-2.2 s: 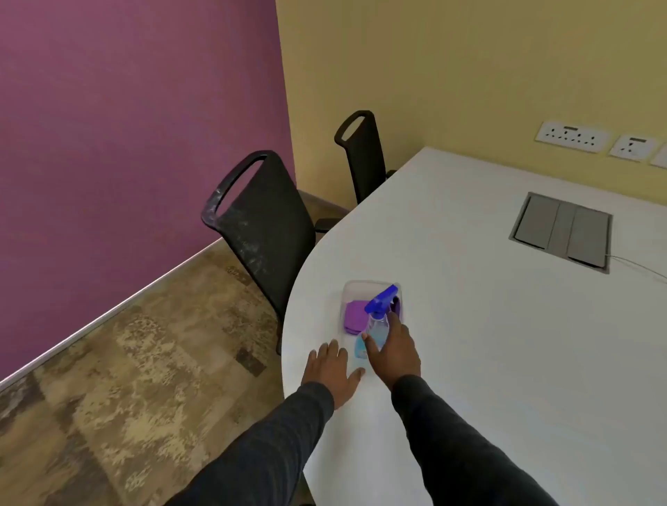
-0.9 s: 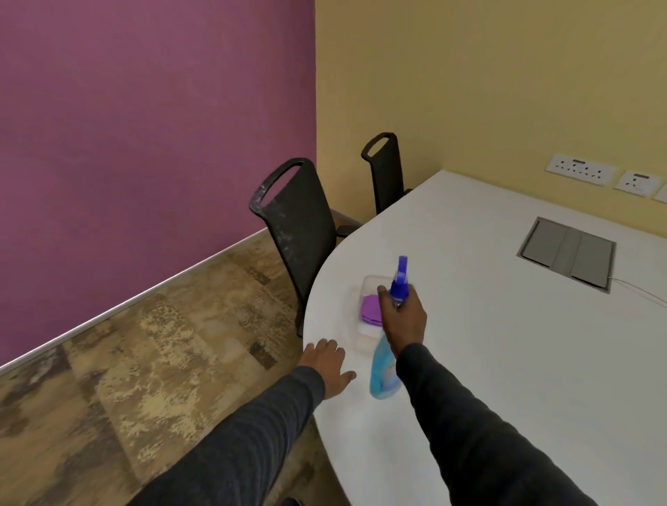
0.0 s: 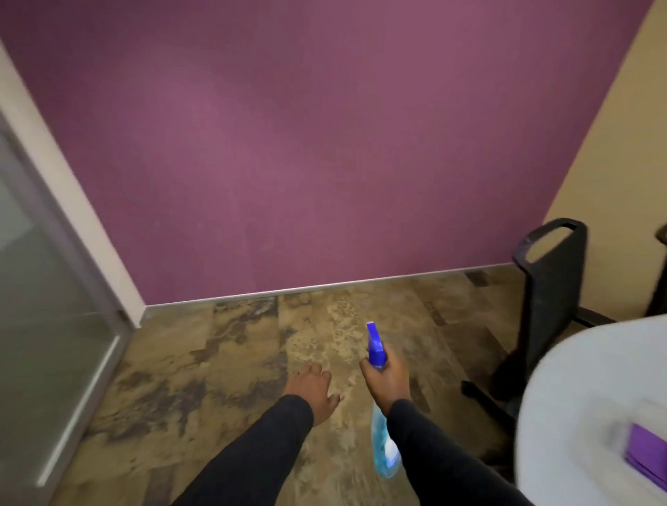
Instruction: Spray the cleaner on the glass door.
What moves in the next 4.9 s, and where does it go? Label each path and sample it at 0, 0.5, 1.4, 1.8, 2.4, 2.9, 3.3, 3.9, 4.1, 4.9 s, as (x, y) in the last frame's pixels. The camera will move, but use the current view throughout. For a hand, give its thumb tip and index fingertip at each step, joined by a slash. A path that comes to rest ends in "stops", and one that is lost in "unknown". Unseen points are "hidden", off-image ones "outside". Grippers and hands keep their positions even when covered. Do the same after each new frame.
spray bottle of blue cleaner: (382, 412) (207, 358) (17, 262) outside outside outside outside outside outside (48, 216)
left hand: (341, 394)/(324, 379) (172, 353)/(161, 351) outside outside outside outside outside outside outside outside
right hand: (363, 365)/(366, 363) (183, 325)/(188, 323) outside outside outside outside outside outside outside outside/(4, 182)

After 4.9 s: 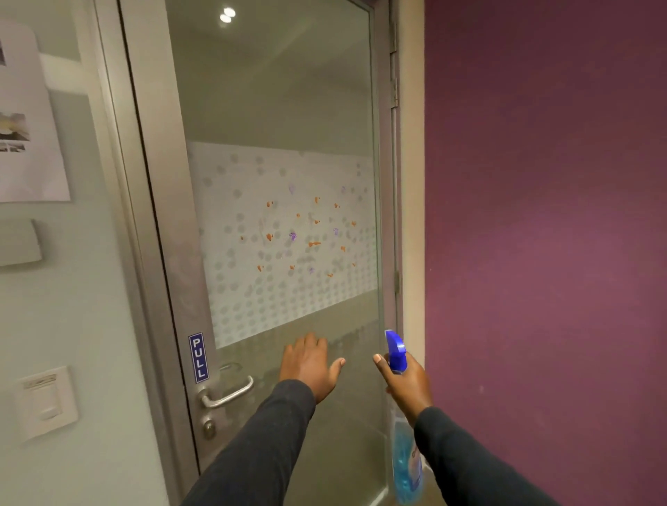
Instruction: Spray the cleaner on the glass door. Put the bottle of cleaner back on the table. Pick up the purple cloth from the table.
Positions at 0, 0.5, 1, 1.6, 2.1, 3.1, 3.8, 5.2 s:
spray bottle of blue cleaner: (403, 430) outside hidden hidden hidden hidden hidden hidden
left hand: (341, 357)/(321, 352) outside/(390, 487) unknown
right hand: (374, 359)/(383, 367) outside unknown

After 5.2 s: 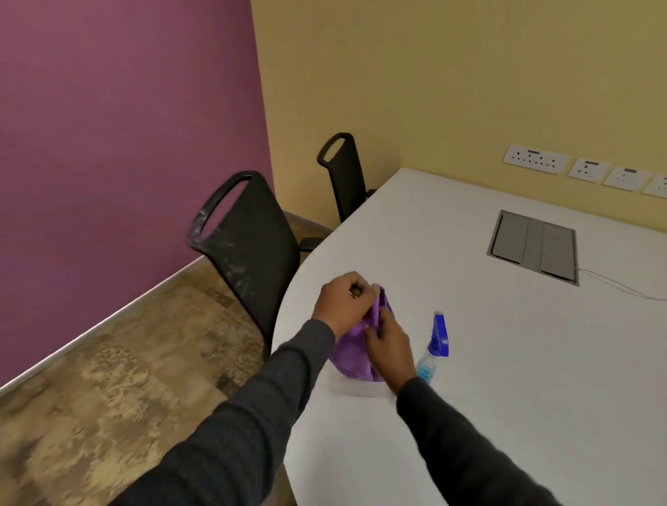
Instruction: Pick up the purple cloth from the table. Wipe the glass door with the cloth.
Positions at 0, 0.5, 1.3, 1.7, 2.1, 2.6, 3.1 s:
purple cloth: (360, 342) (292, 359) outside outside outside hidden hidden
left hand: (374, 289)/(368, 296) (259, 258)/(264, 255) outside unknown
right hand: (365, 322)/(368, 306) (259, 269)/(233, 281) outside unknown

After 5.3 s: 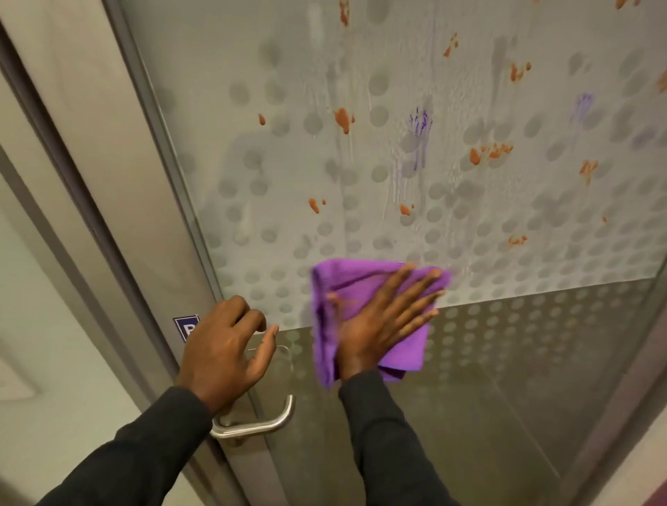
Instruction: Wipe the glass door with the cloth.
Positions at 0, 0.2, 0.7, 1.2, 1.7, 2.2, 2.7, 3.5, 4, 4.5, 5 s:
purple cloth: (372, 316) (303, 326) (400, 276) (375, 264) (349, 218) (437, 28) (387, 165) (367, 163) (305, 261) (416, 8) (360, 52)
left hand: (272, 325)/(259, 329) (245, 326)/(240, 323) (251, 288)/(241, 290) (219, 217)/(208, 216) (219, 138)/(178, 81) (233, 144)/(196, 72) (205, 140)/(193, 67) (181, 122)/(161, 52) stops
right hand: (355, 277)/(421, 266) (263, 304)/(326, 261) (379, 251)/(428, 204) (322, 254)/(331, 184) (289, 209)/(289, 137) outside (327, 157)/(303, 98) (315, 165)/(294, 109) (274, 281)/(245, 237) outside unknown

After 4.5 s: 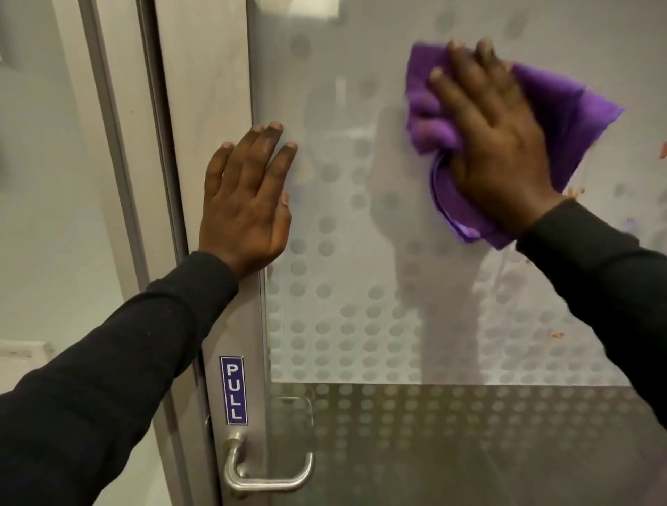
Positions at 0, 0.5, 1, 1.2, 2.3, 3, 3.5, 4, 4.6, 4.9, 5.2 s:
purple cloth: (500, 138) (448, 163) (398, 186) (369, 325) (374, 263) (348, 316) (381, 5) (415, 249) (378, 372) (475, 279) (550, 208)
left hand: (283, 192)/(281, 136) (284, 191)/(282, 136) (277, 186)/(273, 128) (264, 176)/(254, 113) (260, 174)/(252, 117) (264, 176)/(256, 118) (266, 176)/(255, 116) (293, 207)/(277, 149) (343, 174)/(319, 114) (455, 171)/(444, 114) (524, 131)/(509, 78)

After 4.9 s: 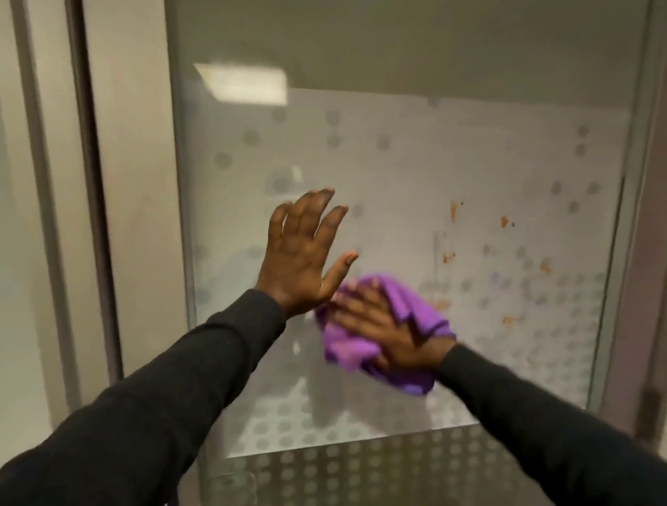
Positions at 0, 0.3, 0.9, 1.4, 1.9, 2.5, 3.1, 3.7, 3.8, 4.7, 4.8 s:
purple cloth: (385, 333) (430, 270) (474, 220) (459, 380) (465, 256) (575, 387) (423, 419) (554, 431) (518, 423) (460, 327) (448, 354)
left hand: (348, 248)/(336, 207) (394, 218)/(380, 180) (401, 245)/(388, 206) stops
right hand: (356, 340)/(333, 303) (384, 273)/(392, 218) (438, 208)/(463, 158) (418, 371)/(440, 316) (432, 241)/(467, 194) (564, 360)/(595, 341) (379, 412)/(419, 359) (539, 399)/(591, 404) (504, 390)/(556, 390) (419, 319)/(455, 268) (416, 354)/(431, 299)

